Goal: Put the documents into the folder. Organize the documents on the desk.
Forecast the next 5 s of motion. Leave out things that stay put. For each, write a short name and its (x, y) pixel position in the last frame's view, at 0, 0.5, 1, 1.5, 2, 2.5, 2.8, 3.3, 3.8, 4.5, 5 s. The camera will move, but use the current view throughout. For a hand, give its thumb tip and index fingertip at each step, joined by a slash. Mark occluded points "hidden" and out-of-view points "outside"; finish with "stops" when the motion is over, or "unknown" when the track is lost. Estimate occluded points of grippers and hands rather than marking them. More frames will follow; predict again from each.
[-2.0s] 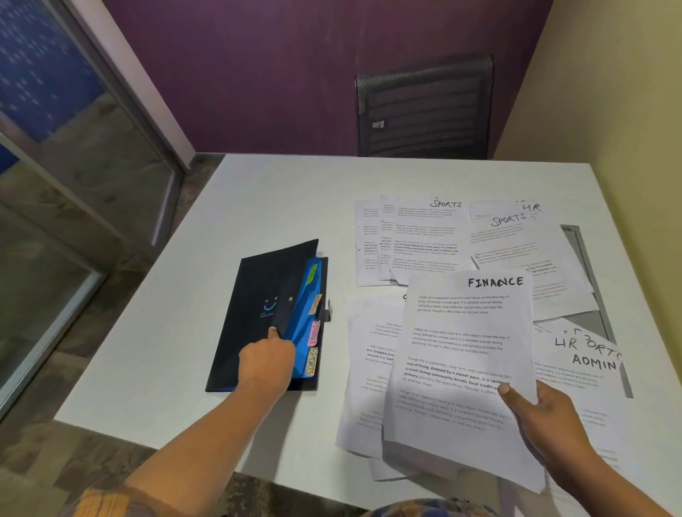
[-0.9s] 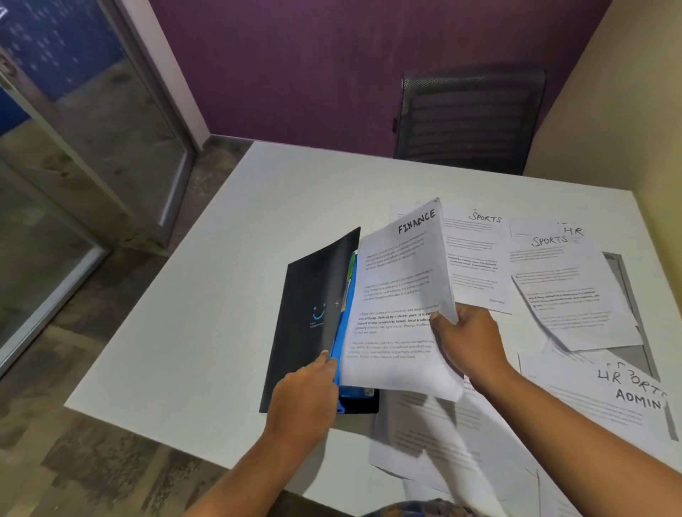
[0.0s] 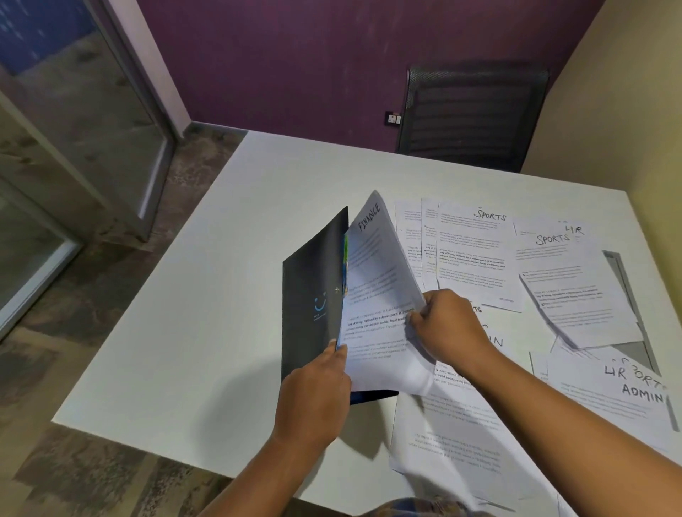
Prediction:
black expanding folder with smiley: (315, 306) (327, 310) (324, 325) (317, 322) (304, 316) stops
papers labeled FINANCE: (378, 304) (359, 310) hidden hidden hidden hidden hidden hidden hidden hidden hidden
sheet labeled ADMIN in thin letters: (453, 416) (453, 416) (453, 416) (453, 416) (453, 416) (462, 405) (471, 405) (478, 402) (483, 408) (511, 366) (491, 311)
sheet labeled ADMIN in bold letters: (616, 426) (616, 426) (616, 426) (616, 426) (616, 426) (602, 464) (595, 460) (597, 462) (639, 455) (624, 388) (554, 378)
left hand: (342, 360)/(342, 328) (349, 360)/(346, 324) (357, 396)/(360, 358) (328, 441)/(347, 416) (404, 414)/(389, 403) (427, 431)/(398, 408) (436, 432)/(403, 413) (448, 421)/(414, 405) (432, 405)/(423, 433) (461, 377)/(465, 399) (519, 366)/(533, 384)
right hand: (413, 313)/(417, 324) (389, 324)/(379, 310) (438, 366)/(435, 359) (538, 464)/(535, 461) (580, 484)/(580, 469) outside (675, 505)/outside (673, 503)/outside outside outside (617, 401)/(610, 389)

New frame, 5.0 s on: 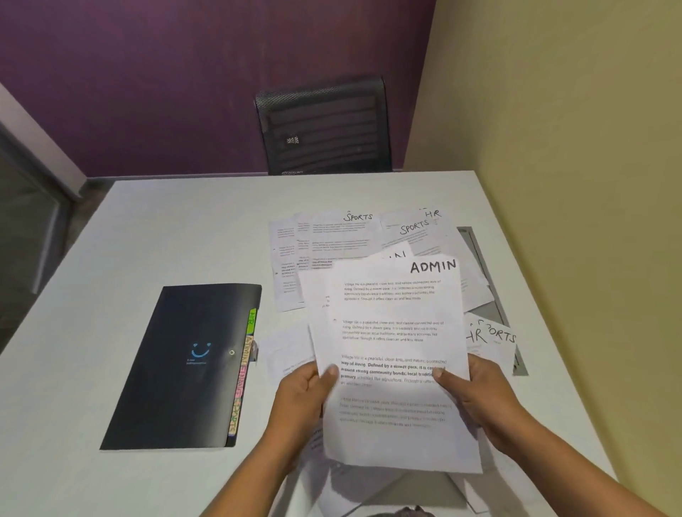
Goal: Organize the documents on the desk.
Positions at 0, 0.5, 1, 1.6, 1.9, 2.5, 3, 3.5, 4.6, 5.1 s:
sheet labeled ADMIN in thin letters: (313, 314) (391, 341) hidden hidden hidden hidden hidden hidden hidden hidden
sheet labeled ADMIN in bold letters: (399, 360) (417, 356) (417, 361) (404, 306) (411, 264) (410, 272) stops
stamped sheet labeled SPORTS: (343, 237) (343, 237) (343, 237) (343, 237) (339, 253) (342, 254) (333, 251) (333, 275) (337, 265) (347, 261)
sheet labeled HR: (303, 243) (303, 243) (303, 243) (303, 243) (303, 248) (308, 244) (313, 198) (334, 250) (333, 224) (346, 223)
left hand: (333, 363)/(346, 377) (349, 378)/(360, 364) (370, 370)/(380, 364) (320, 325)/(323, 320) (310, 275)/(299, 274) (320, 258)/(323, 266) (304, 259)/(306, 255) (291, 286)/(307, 272) (321, 262)/(307, 259) (331, 269)/(329, 265)
right hand: (433, 369)/(429, 359) (430, 374)/(442, 353) (430, 384)/(438, 363) (443, 323)/(436, 320) (439, 282)/(433, 280) stops

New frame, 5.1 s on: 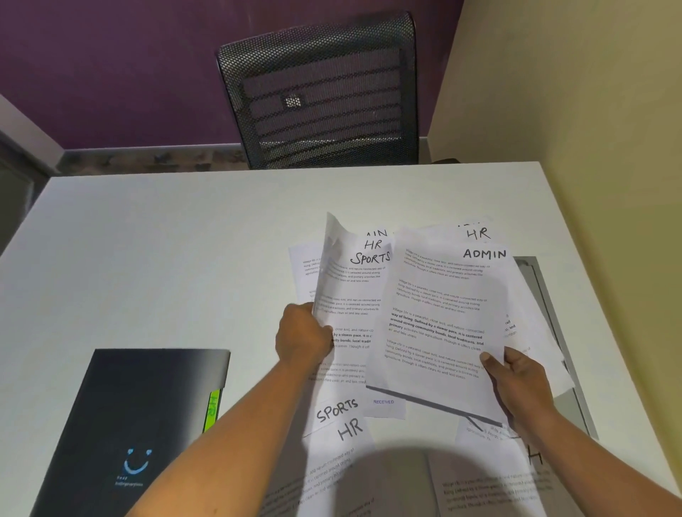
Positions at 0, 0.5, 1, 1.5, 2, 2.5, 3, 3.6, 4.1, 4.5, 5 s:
sheet labeled ADMIN in thin letters: hidden hidden hidden hidden hidden hidden hidden (420, 286) (521, 366) (509, 480) outside
sheet labeled ADMIN in bold letters: (441, 325) (438, 322) (439, 325) (441, 324) (440, 324) (441, 326) (459, 329) (414, 331) (482, 420) outside outside
sheet labeled ADMIN in large letters: (305, 277) (268, 276) (257, 270) (263, 289) (238, 298) (201, 289) (330, 346) outside hidden hidden hidden
stamped sheet labeled SPORTS: (350, 330) (326, 328) (309, 325) (311, 330) (304, 321) (285, 343) stops
sheet labeled HR: (352, 245) (326, 244) (315, 241) (323, 245) (274, 254) (240, 311) stops
left hand: (328, 328)/(324, 324) (305, 332)/(273, 303) (291, 332)/(259, 299) (281, 323)/(269, 315) (233, 288)/(241, 298) (180, 256)/(190, 265) (257, 271)/(271, 269) (315, 496)/(294, 450) outside outside outside
right hand: (482, 355)/(478, 348) (482, 354)/(478, 346) (482, 354)/(479, 346) (482, 355)/(478, 346) (483, 354)/(480, 347) (483, 353)/(478, 346) (476, 356)/(471, 350) (495, 511)/(464, 486) outside outside outside

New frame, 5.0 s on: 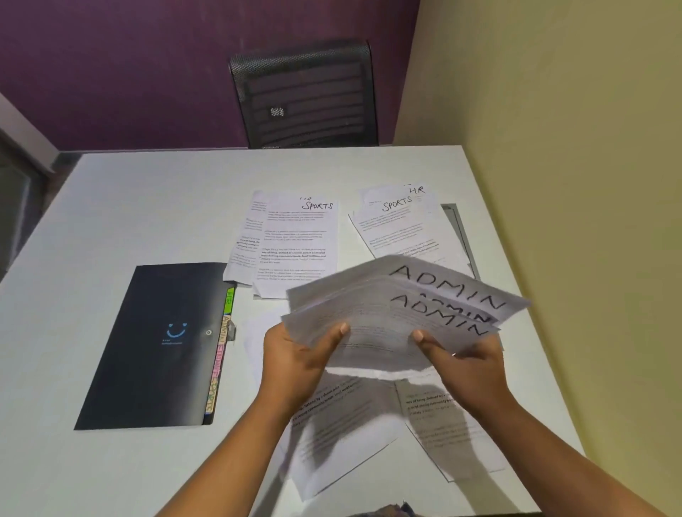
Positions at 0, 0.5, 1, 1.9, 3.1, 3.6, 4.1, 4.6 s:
sheet labeled ADMIN in thin letters: (396, 271) hidden hidden hidden hidden hidden (359, 209) (373, 199)
sheet labeled ADMIN in bold letters: (396, 286) hidden hidden hidden hidden hidden (371, 227) (378, 222)
sheet labeled ADMIN in large letters: (389, 330) (380, 326) (375, 283) (333, 249) (337, 257) (317, 281) (370, 247) (384, 247)
hole-punched sheet labeled ADMIN: hidden hidden hidden hidden (463, 174) (410, 281) (383, 353) (387, 340)
sheet labeled SPORTS: (410, 232) (410, 232) (410, 234) (409, 234) (380, 230) stops
left hand: (345, 330)/(336, 316) (346, 317)/(335, 318) (326, 289)/(335, 293) (296, 258)/(303, 257) (294, 266)/(301, 264) (310, 292)/(310, 276) (351, 345)/(343, 312) (330, 329)/(344, 326)
right hand: (416, 334)/(429, 318) (412, 332)/(434, 341) (422, 277)/(412, 275) (424, 255)/(451, 251) (518, 179)/(515, 182) (472, 311)/(463, 312) (423, 332)/(418, 329) (426, 348)/(420, 330)

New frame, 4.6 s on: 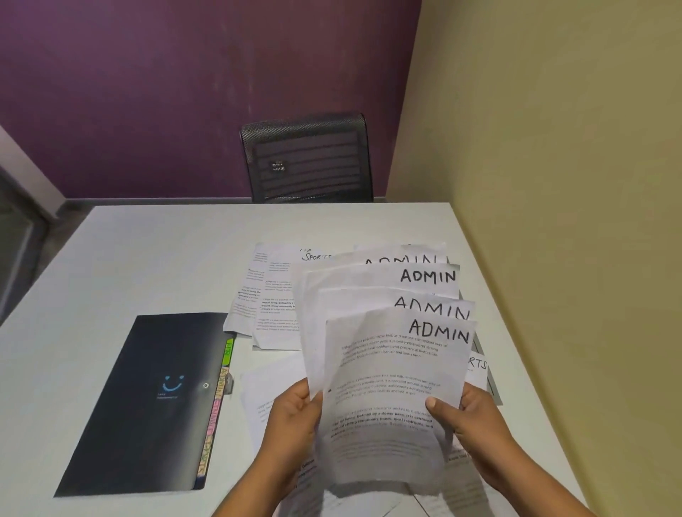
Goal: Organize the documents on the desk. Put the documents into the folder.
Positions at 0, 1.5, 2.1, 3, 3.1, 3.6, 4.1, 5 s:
black expanding folder with smiley: (156, 400) (156, 400) (156, 400) (144, 393) (140, 389) (129, 384) (118, 423) (127, 408)
hole-punched sheet labeled ADMIN: (389, 394) (374, 385) (326, 377) (321, 406) (312, 404) (255, 388) (235, 376) (177, 383)
left hand: (333, 383)/(347, 380) (339, 381)/(338, 370) (270, 388)/(271, 373) (159, 464)/(161, 405) (149, 461)/(164, 406) (92, 450)/(59, 425) (75, 493)/(65, 503) (126, 469)/(105, 481)
right hand: (427, 402)/(420, 383) (401, 397)/(401, 375) (373, 398)/(382, 416) (349, 420)/(350, 410) (343, 420)/(339, 413) (287, 401)/(282, 400) (268, 386)/(269, 376) (223, 380)/(215, 399)

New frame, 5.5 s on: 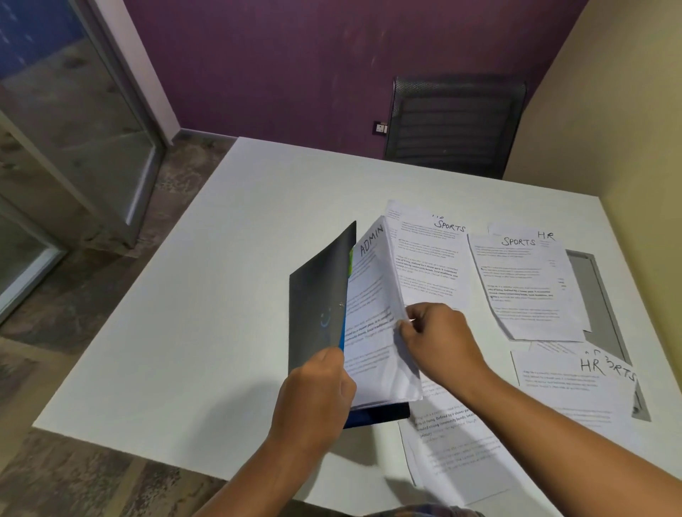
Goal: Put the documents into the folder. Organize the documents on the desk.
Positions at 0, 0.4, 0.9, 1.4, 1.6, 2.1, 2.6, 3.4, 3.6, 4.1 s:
black expanding folder with smiley: (324, 320) (346, 324) (327, 326) (308, 331) stops
hole-punched sheet labeled ADMIN: (375, 320) (370, 338) (367, 349) hidden hidden hidden hidden hidden hidden hidden
sheet labeled HR in small letters: (453, 437) (453, 437) (453, 437) (453, 437) (453, 437) (453, 437) (485, 417) (490, 409) (502, 399) (485, 374)
sheet labeled HR with folded corner: (575, 405) (575, 405) (575, 405) (575, 405) (575, 405) (575, 405) (615, 447) (642, 443) (645, 444) (603, 360)
left hand: (348, 367)/(339, 375) (352, 368)/(348, 378) (366, 378)/(353, 367) (333, 392)/(341, 389) (346, 396)/(345, 393) (392, 412)/(376, 407) (458, 433)/(436, 413) (432, 398)/(444, 410) (446, 386)/(460, 397) (454, 357)/(466, 353)
right hand: (403, 319)/(402, 333) (385, 333)/(386, 329) (435, 369)/(451, 377) (529, 460)/(546, 475) (529, 469)/(546, 488) (559, 477)/(562, 482) (641, 487)/(667, 467) (664, 472)/(679, 480) (675, 479)/outside (627, 395)/(619, 386)

